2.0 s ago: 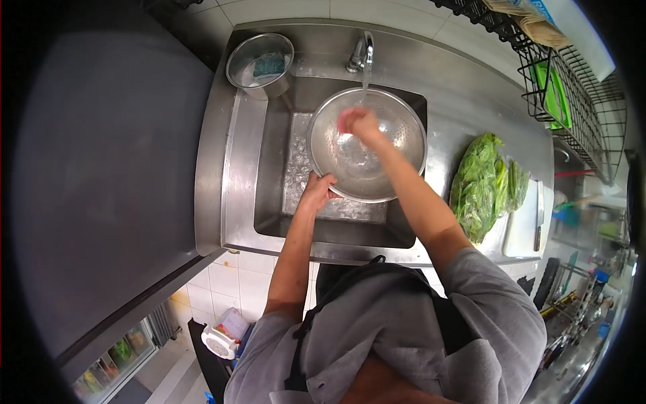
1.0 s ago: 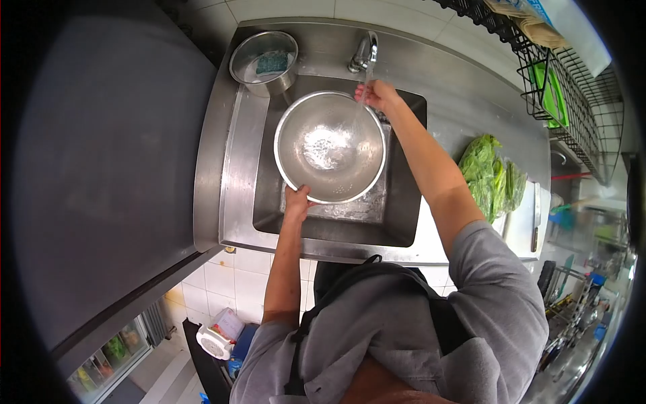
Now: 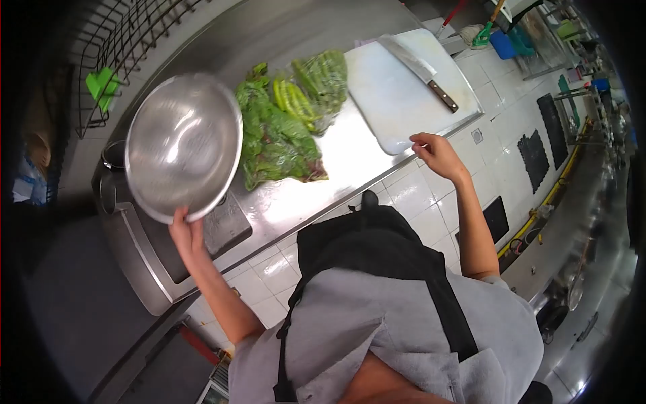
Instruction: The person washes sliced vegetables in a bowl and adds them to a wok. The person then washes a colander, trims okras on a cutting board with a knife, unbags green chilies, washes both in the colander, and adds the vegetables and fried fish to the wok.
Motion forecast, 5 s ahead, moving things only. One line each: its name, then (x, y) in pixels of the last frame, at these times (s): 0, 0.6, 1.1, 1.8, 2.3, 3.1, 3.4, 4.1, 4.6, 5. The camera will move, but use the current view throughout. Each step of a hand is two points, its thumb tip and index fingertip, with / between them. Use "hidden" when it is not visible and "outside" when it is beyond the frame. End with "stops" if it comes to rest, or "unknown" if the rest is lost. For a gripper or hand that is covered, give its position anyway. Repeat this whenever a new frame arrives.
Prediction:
steel colander: (184, 147) (335, 10) (348, 13) stops
cleaver with wooden handle: (419, 71) (419, 71) (421, 67) (440, 58) stops
plastic bag of okra: (323, 83) (323, 83) (342, 79) (403, 83) (390, 80) (391, 79) (399, 77) (382, 73) (381, 73) (378, 67)
left hand: (183, 205)/(180, 196) (327, 34)/(309, 37) (340, 67)/(323, 53) (397, 95)/(379, 87) (422, 93)/(415, 88) (418, 92)/(415, 86) (419, 94)/(412, 83) (408, 94)/(405, 79) (411, 94)/(409, 78) (403, 83)/(399, 69)
right hand: (416, 147)/(413, 139) (458, 150)/(455, 143) (450, 104)/(448, 84) (450, 88)/(444, 82) (423, 84)/(422, 80) (416, 77)/(415, 75) (423, 67)/(420, 61) (398, 65)/(392, 55) (398, 64)/(392, 58) (434, 63)/(426, 57)

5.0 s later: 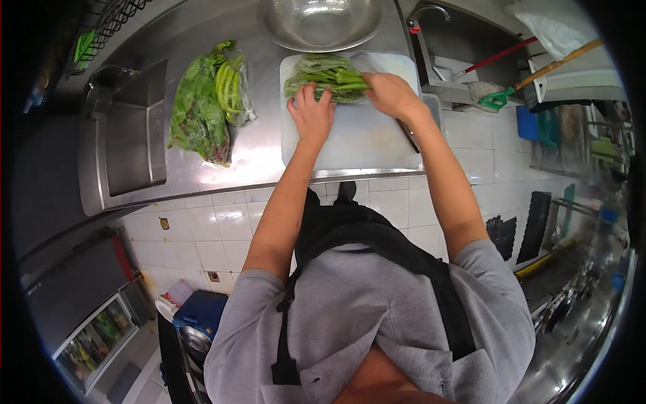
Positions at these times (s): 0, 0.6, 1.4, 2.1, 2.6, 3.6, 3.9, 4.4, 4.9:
cleaver with wooden handle: (409, 133) (409, 133) (426, 158) (452, 151) (434, 143) (418, 135) (428, 143) (434, 162) (434, 158)
green okra pod: hidden hidden hidden (399, 114) (391, 110) (392, 110) (388, 103) hidden hidden
left hand: (331, 106)/(331, 90) (350, 149)/(351, 136) (393, 130)/(395, 124) (385, 112)/(385, 107) (383, 115)/(383, 109) (381, 115)/(381, 109) (383, 109)/(385, 102) (397, 90)/(406, 85) (403, 108)/(413, 104)
right hand: (369, 96)/(367, 86) (371, 140)/(369, 115) (430, 192)/(437, 192) (446, 178)/(450, 178) (436, 171)/(439, 170) (425, 170)/(428, 167) (433, 173)/(437, 172) (435, 192)/(438, 196) (435, 189)/(438, 191)

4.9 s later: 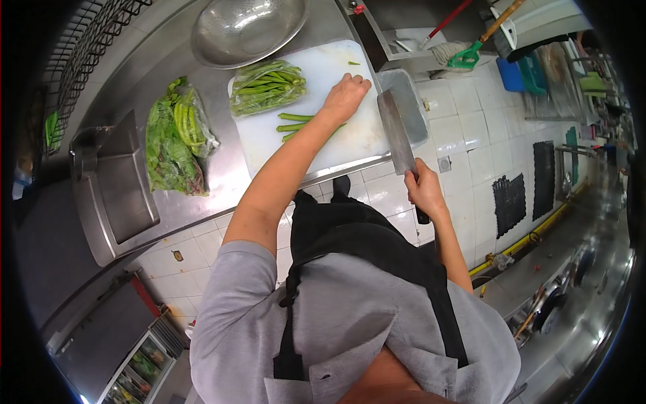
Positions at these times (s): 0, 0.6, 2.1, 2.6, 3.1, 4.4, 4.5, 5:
cleaver with wooden handle: (398, 139) (380, 146) (377, 140) (381, 138) (404, 143) (390, 125) (411, 124) (380, 133)
left hand: (355, 94)/(364, 88) (327, 140)/(325, 138) (347, 123)/(345, 119) (338, 119)/(340, 114) (357, 108)/(364, 101) (345, 118)/(350, 100) (345, 115)/(345, 97) (332, 123)/(331, 116)
right hand: (408, 172)/(412, 173) (394, 179)/(400, 178) (396, 173)/(398, 166) (397, 174)/(400, 166) (414, 174)/(418, 176) (407, 153)/(411, 153) (414, 153)/(418, 152) (397, 164)/(400, 159)

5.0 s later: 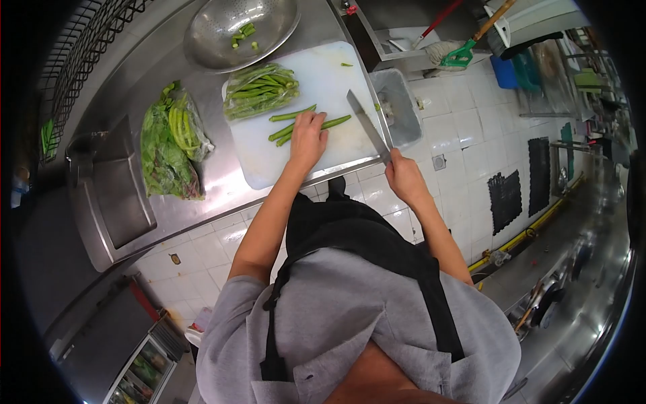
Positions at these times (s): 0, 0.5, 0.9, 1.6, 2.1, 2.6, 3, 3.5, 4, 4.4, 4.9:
cleaver with wooden handle: (373, 134) (358, 136) (382, 141) (399, 142) (378, 136) (380, 136) (382, 122) (368, 123) (367, 129) (374, 139) (342, 88)
green okra pod: (331, 123) (331, 122) (348, 112) hidden hidden hidden hidden hidden hidden hidden hidden
green okra pod: hidden hidden hidden hidden hidden (327, 98) (341, 108) (337, 105) (325, 103) hidden hidden
left hand: (325, 125)/(324, 119) (326, 128)/(324, 121) (348, 116)/(349, 108) (258, 11)/(251, 1) (306, 131)/(308, 122) (326, 103)/(325, 97) (331, 116)/(331, 108) (323, 115)/(326, 109) (319, 110)/(320, 102) (357, 103)/(356, 90) (292, 83)/(285, 77)
right hand: (391, 165)/(394, 160) (379, 173)/(381, 167) (397, 172)/(402, 170) (414, 169)/(417, 166) (396, 167)/(400, 163) (394, 165)/(397, 161) (396, 160)/(400, 157) (387, 159)/(389, 155) (385, 163)/(387, 157) (378, 164)/(377, 161) (361, 116)/(366, 114)

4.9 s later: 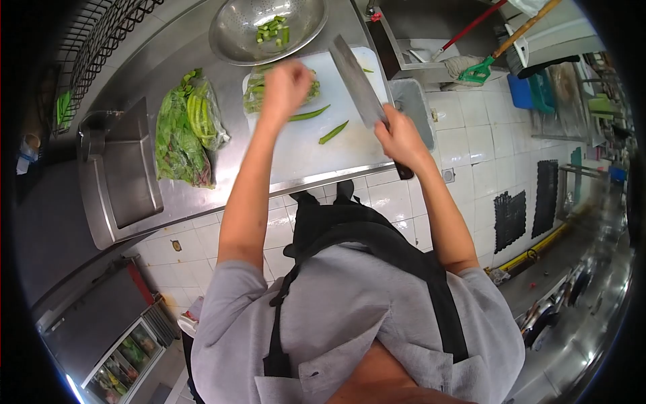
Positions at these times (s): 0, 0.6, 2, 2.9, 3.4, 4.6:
cleaver with wooden handle: (363, 93) (413, 139) (367, 138) (390, 139) (394, 143) (387, 152)
green okra pod: (333, 132) (355, 110) hidden hidden hidden hidden
green okra pod: (308, 115) (308, 115) (314, 117) (348, 125) (351, 118) hidden
left hand: (315, 83)/(309, 76) (359, 121)/(357, 116) (314, 123)/(318, 117) (336, 131)/(340, 124) (343, 122)/(345, 116) (273, 96)/(281, 92)
right hand: (379, 121)/(384, 120) (419, 169)/(423, 166) (384, 171)/(390, 170) (406, 174)/(408, 170) (405, 180)/(408, 177) (401, 185)/(405, 182)

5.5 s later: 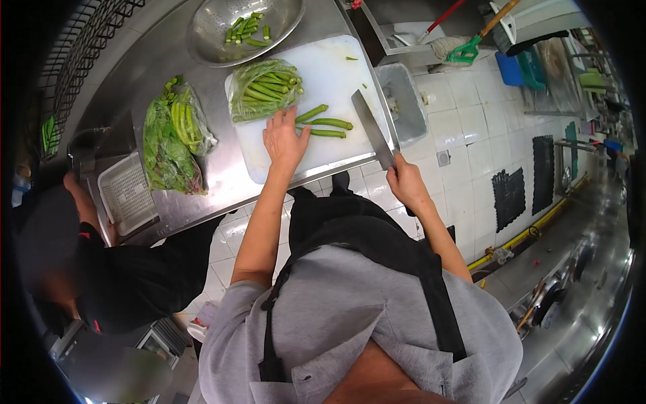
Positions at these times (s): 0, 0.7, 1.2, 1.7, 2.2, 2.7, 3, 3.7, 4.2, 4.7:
cleaver with wooden handle: (376, 136) (377, 132) (376, 133) (411, 112) (382, 127) (367, 139) (386, 143) (384, 145) (375, 156) (362, 147)
green okra pod: (329, 123) (353, 106) (352, 106) (350, 103) (348, 111) (342, 112) hidden hidden hidden hidden
green okra pod: (310, 114) (341, 101) stops
left hand: (306, 128)/(297, 112) (344, 114)/(346, 111) (344, 111)/(349, 105) (342, 106)/(341, 98) (340, 117)/(340, 110) (339, 119)/(336, 112) (330, 80)/(328, 72) (339, 95)/(345, 88) (300, 65)/(299, 49) (332, 131)/(336, 123)
right hand: (391, 167)/(396, 165) (394, 168)/(396, 160) (396, 170)/(397, 159) (413, 139)/(416, 134) (400, 165)/(403, 160) (388, 170)/(389, 163) (401, 175)/(404, 169) (397, 178)/(402, 174) (392, 189)/(397, 185) (385, 178)/(387, 172)

